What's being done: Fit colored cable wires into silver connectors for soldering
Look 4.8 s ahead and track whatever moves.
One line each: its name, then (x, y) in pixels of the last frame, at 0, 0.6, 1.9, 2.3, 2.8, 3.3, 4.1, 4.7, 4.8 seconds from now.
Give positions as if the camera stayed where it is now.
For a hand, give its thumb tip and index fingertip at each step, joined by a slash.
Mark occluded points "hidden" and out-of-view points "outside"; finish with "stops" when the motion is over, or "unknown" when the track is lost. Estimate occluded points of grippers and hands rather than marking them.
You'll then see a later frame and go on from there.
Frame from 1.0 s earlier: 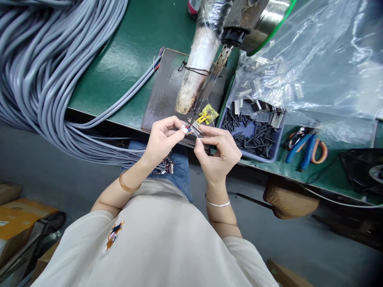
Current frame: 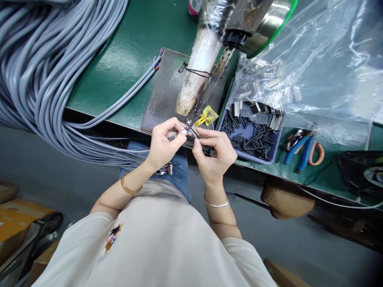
gray cable with colored wires: (178, 134) (178, 135) (178, 133) (178, 132) (178, 140) (177, 133) (178, 136) (177, 142) (179, 143)
solder wire strand: hidden hidden hidden hidden (226, 120) (219, 119) (210, 117) (212, 125) (212, 124)
left hand: (190, 133)/(183, 137) (189, 137)/(183, 140) (186, 133)/(182, 136) (187, 132)/(182, 136) (190, 141)/(184, 144) (189, 134)/(181, 137) (187, 136)/(180, 129) (190, 143)/(181, 142) (190, 141)/(181, 143)
right hand: (196, 139)/(196, 145) (196, 141)/(196, 145) (193, 138)/(195, 143) (192, 138)/(192, 143) (231, 158)/(239, 150) (194, 141)/(195, 143) stops

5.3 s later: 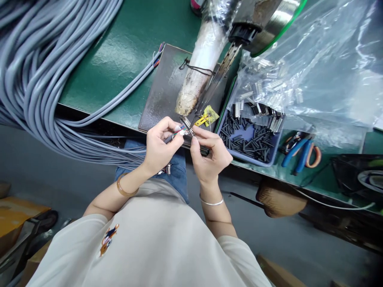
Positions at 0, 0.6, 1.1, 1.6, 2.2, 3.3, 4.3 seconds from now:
silver connector: (187, 126) (188, 126) (189, 125) (190, 127) (185, 134) (188, 126) (190, 126)
left hand: (187, 134)/(178, 135) (186, 133)/(179, 134) (183, 134)/(181, 136) (186, 137)/(180, 137) (175, 141)/(175, 138) (188, 134)/(176, 134) (186, 134)/(179, 134)
right hand: (193, 140)/(194, 145) (191, 138)/(192, 143) (192, 137)/(193, 139) (202, 141)/(203, 141) (192, 146)/(191, 149) (193, 140)/(194, 144) (191, 137)/(194, 142)

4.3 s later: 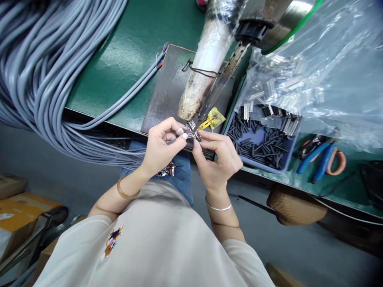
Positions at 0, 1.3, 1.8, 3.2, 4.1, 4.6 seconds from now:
gray cable with colored wires: (180, 136) (182, 152) (177, 152) (179, 137) stops
silver connector: (193, 130) (196, 153) (189, 146) (193, 129) stops
solder wire strand: (211, 126) (223, 117) (240, 140) (215, 119) (213, 121) (211, 122)
left hand: (189, 138)/(181, 138) (191, 155)/(184, 151) (186, 155)/(177, 153) (189, 137)/(183, 139) (186, 139)/(184, 142) (185, 138)/(184, 140)
right hand: (194, 141)/(197, 147) (199, 153)/(201, 161) (244, 174)/(255, 170) (196, 142)/(197, 146) (196, 142)/(196, 146) (194, 140)/(195, 144)

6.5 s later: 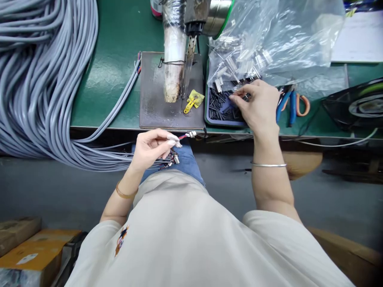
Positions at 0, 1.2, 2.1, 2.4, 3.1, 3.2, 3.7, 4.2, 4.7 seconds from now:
gray cable with colored wires: (175, 140) (173, 133) (173, 132) (167, 121) (169, 112) stops
silver connector: (191, 134) (187, 126) (182, 124) (178, 114) (179, 105) stops
solder wire strand: hidden (205, 99) (201, 94) (200, 95) (196, 90) (195, 91) (195, 92) (193, 100) (193, 102)
black heat-shrink sleeve: (231, 96) (188, 131) hidden hidden hidden hidden hidden hidden hidden
left hand: (176, 142)/(175, 141) (183, 133)/(177, 135) (186, 133)/(179, 136) (181, 124)/(177, 127) (180, 116)/(176, 120) stops
right hand: (230, 94)/(235, 95) (192, 128)/(192, 132) (192, 129)/(192, 132) (189, 128)/(189, 133) (189, 121)/(189, 126) (188, 120)/(189, 125) (187, 120)/(188, 125) (185, 118)/(184, 120) (184, 119)/(185, 124)

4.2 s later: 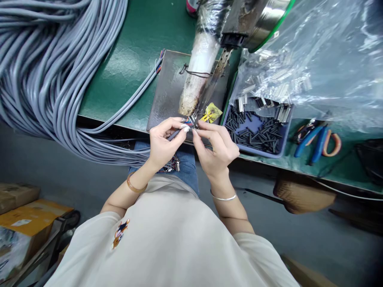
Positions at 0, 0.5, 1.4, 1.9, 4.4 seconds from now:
gray cable with colored wires: (179, 129) (179, 132) (179, 138) (177, 141) (160, 164)
silver connector: (193, 121) (192, 123) (193, 129) (192, 133) (176, 167)
solder wire strand: (209, 116) (209, 119) (210, 126) hidden (250, 143)
left hand: (189, 129)/(187, 131) (189, 130)/(186, 134) (188, 137)/(187, 140) (186, 141)/(182, 142) (158, 101)/(145, 93)
right hand: (196, 132)/(194, 135) (194, 134)/(194, 139) (200, 137)/(199, 138) (231, 154)/(239, 146) (241, 201)/(228, 202)

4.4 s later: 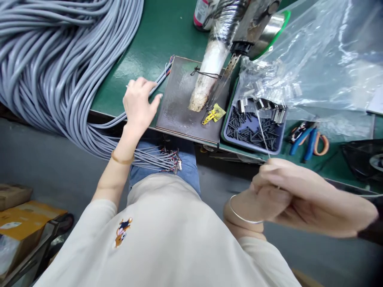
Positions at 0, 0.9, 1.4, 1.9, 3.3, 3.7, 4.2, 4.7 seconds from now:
gray cable with colored wires: (156, 86) (170, 137) (203, 144) (199, 143) (191, 135) (191, 136) stops
solder wire strand: (261, 128) (245, 110) (240, 104) (238, 107) hidden hidden hidden hidden
left hand: (167, 100)/(156, 91) (168, 151)/(169, 151) (202, 145)/(202, 144) (201, 147)/(202, 145) (198, 136)/(191, 136) (199, 137)/(192, 136) (199, 141)/(191, 140) (196, 142)/(195, 132)

